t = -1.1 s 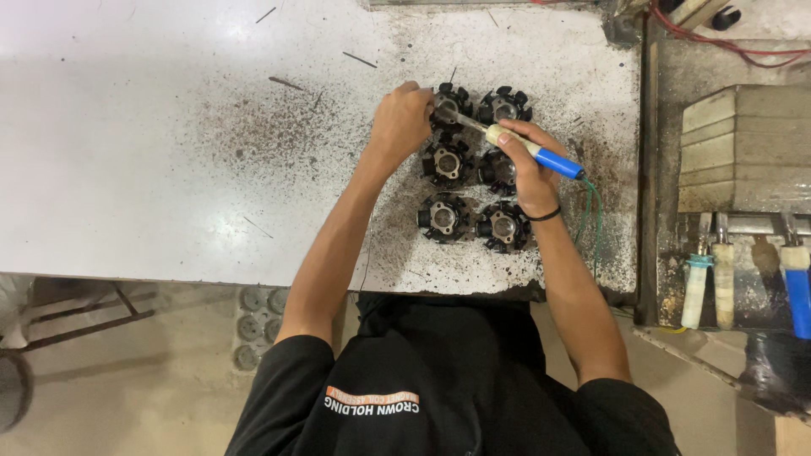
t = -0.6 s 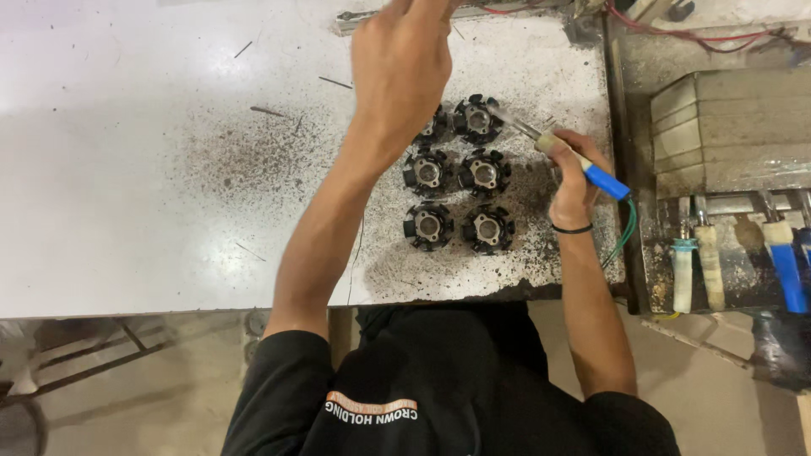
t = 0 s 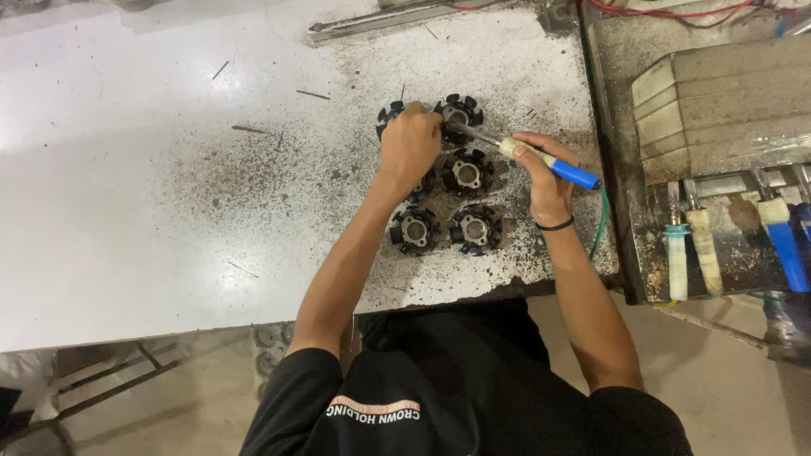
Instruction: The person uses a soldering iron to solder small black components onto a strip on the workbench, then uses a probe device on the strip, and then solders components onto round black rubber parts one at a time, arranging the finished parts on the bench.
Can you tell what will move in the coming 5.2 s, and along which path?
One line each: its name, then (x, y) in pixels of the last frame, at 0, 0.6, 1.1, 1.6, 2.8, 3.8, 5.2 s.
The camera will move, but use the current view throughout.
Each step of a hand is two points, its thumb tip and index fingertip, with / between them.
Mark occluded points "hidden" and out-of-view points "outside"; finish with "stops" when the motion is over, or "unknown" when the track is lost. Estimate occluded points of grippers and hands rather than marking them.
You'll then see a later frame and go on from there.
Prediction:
soldering iron with blue handle and cream collar: (530, 155) (527, 153) (529, 154) (529, 153) (545, 216) (549, 211) (552, 212)
left hand: (433, 123)/(441, 117) (435, 118)/(439, 117) (434, 117)/(441, 116) (437, 118)/(440, 118) (442, 168)/(448, 158) (447, 183)/(449, 177) (447, 172)/(450, 170)
right hand: (519, 148)/(518, 133) (514, 144)/(510, 131) (518, 144)/(516, 131) (516, 147)/(514, 132) (536, 208)/(533, 194) (538, 204)/(533, 192) (549, 208)/(546, 193)

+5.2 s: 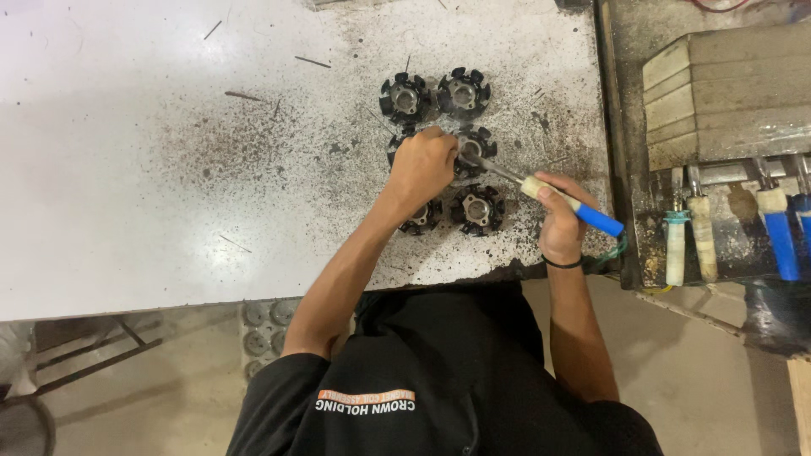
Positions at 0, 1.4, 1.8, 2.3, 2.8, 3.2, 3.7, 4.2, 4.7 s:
soldering iron with blue handle and cream collar: (554, 196) (552, 269) (549, 274) (553, 273) (563, 275) (747, 305) (756, 221) stops
white-handled soldering iron with teal collar: (675, 232) (675, 232) (675, 232) (675, 232) (675, 232) (675, 232) (675, 232) (662, 283) (524, 220)
left hand: (449, 152)/(452, 149) (455, 221)/(461, 212) (453, 212)/(462, 211) (454, 217)/(460, 212) (451, 208)/(458, 204) (487, 267)/(497, 262) (498, 275)/(501, 272) (502, 269)/(508, 263) (520, 233)/(530, 230)
right hand: (551, 191)/(548, 177) (549, 261)/(541, 245) (544, 266)/(541, 248) (549, 266)/(545, 249) (563, 267)/(559, 249) (768, 318)/(755, 289) (762, 248)/(728, 225) (642, 281)/(664, 281) (519, 269)/(528, 262)

